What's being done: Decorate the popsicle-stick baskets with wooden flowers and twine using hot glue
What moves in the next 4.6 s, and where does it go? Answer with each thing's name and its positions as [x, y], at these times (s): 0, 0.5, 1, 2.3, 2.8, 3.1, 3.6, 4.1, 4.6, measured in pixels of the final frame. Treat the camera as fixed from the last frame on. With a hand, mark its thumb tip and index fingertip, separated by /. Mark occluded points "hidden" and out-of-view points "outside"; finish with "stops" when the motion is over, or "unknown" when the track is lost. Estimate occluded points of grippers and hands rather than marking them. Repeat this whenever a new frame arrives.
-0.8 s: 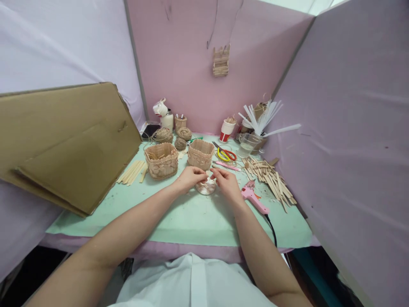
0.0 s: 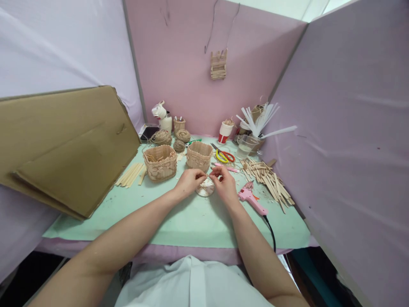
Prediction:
pink hot glue gun: [250, 199] [250, 199] [250, 199] [251, 196] [252, 185] [252, 183] [243, 186] stops
small wooden flower petal: [209, 176] [215, 173] [217, 179] [211, 175] stops
left hand: [207, 177]/[208, 179] [199, 169]/[203, 166] [215, 176]/[216, 178] [210, 176]/[210, 173] stops
right hand: [212, 175]/[212, 170] [215, 172]/[219, 169] [223, 180]/[222, 178] [251, 199]/[257, 196] [251, 188]/[250, 189] [254, 186]/[242, 190] [244, 190]/[234, 194] stops

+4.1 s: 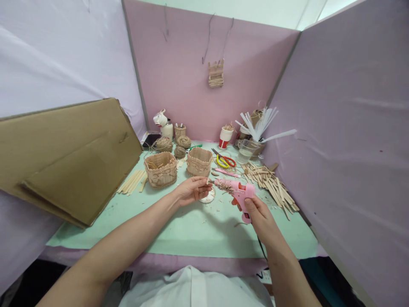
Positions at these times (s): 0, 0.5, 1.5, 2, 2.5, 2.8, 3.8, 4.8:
pink hot glue gun: [242, 193] [242, 193] [243, 193] [241, 194] [251, 198] [255, 201] stops
small wooden flower petal: [208, 181] [208, 181] [208, 181] [208, 179] [207, 179] [209, 180] [219, 172] [209, 164]
left hand: [209, 181]/[209, 181] [209, 181]/[208, 181] [209, 181]/[208, 181] [209, 181]/[211, 176] [207, 179]/[208, 178] [209, 179]/[209, 179] [204, 167]/[205, 156] unknown
right hand: [244, 197]/[235, 201] [244, 197]/[235, 203] [243, 197]/[235, 201] [243, 199]/[238, 202] [251, 202]/[258, 201] [221, 187]/[220, 188] [222, 173]/[221, 175] [210, 162]/[211, 164]

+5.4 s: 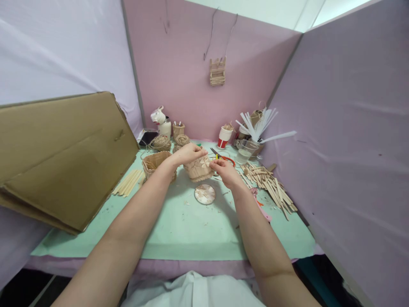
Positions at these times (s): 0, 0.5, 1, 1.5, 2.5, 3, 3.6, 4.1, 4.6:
left hand: [208, 152]/[196, 158] [208, 152]/[196, 156] [210, 153]/[196, 157] [209, 153]/[196, 157] [212, 154]/[198, 158] [212, 162]/[203, 165] [215, 164]/[213, 159] [198, 164]/[201, 162] [204, 175]/[208, 174]
right hand: [209, 164]/[210, 166] [209, 163]/[210, 165] [210, 164]/[211, 164] [210, 162]/[213, 162] [209, 164]/[213, 163] [210, 184]/[211, 185] [203, 197]/[202, 201] [205, 194]/[204, 196] [205, 199]/[203, 202]

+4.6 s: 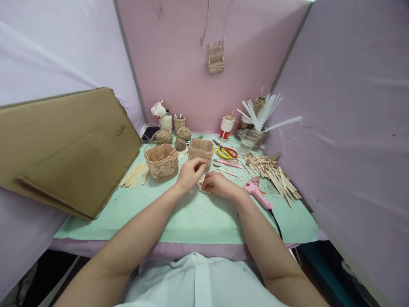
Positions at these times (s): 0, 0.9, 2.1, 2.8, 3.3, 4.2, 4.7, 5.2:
pink hot glue gun: [256, 192] [256, 192] [258, 187] [256, 178] [240, 184] stops
left hand: [204, 165]/[208, 164] [211, 172]/[208, 168] [206, 168]/[204, 164] [206, 167]/[206, 161] [206, 169]/[206, 160] stops
right hand: [206, 188]/[204, 192] [212, 168]/[209, 170] [258, 188]/[260, 190] [257, 182]/[241, 184] [239, 190]/[227, 194] stops

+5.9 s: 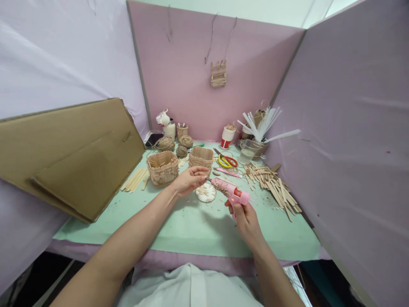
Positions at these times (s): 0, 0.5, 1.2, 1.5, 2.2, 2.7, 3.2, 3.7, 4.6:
pink hot glue gun: [235, 194] [248, 196] [261, 216] stops
popsicle-stick basket with pale wooden flowers: [201, 159] [201, 159] [201, 159] [201, 162] [211, 164] [212, 165] [215, 165] stops
small wooden flower petal: [206, 177] [204, 172] [192, 160] [189, 156] [204, 162] [205, 163] [208, 161] hidden hidden
left hand: [206, 178]/[207, 170] [205, 172]/[204, 167] [192, 160]/[191, 155] [189, 158]/[187, 152] [203, 163]/[206, 151] [203, 163]/[209, 151] [206, 162]/[215, 151] [211, 159]/[220, 152] [205, 160]/[214, 156]
right hand: [234, 200]/[226, 205] [249, 202]/[248, 199] [225, 162]/[214, 156] [215, 165]/[209, 164] [213, 170]/[213, 167] [214, 170]/[215, 167] [216, 168]/[214, 165] [217, 167]/[216, 163] [218, 166]/[218, 163]

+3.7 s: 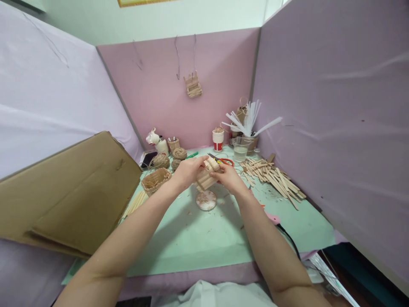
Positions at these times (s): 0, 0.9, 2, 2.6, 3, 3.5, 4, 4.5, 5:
popsicle-stick basket with pale wooden flowers: [206, 172] [207, 172] [205, 169] [193, 172] [192, 171] [191, 171] [190, 171] [190, 173] [191, 163]
left hand: [202, 168]/[209, 158] [195, 170]/[204, 164] [194, 170]/[187, 156] [200, 177]/[188, 163] [200, 178]/[187, 164] [200, 179]/[187, 163] [200, 178]/[187, 164] [200, 178]/[186, 163] [186, 170]/[190, 171]
right hand: [210, 174]/[209, 170] [211, 173]/[211, 169] [211, 173]/[211, 169] [210, 177]/[209, 176] [209, 177]/[208, 176] [210, 177]/[208, 175] [210, 177]/[208, 176] [209, 177]/[207, 176] [213, 163]/[212, 161]

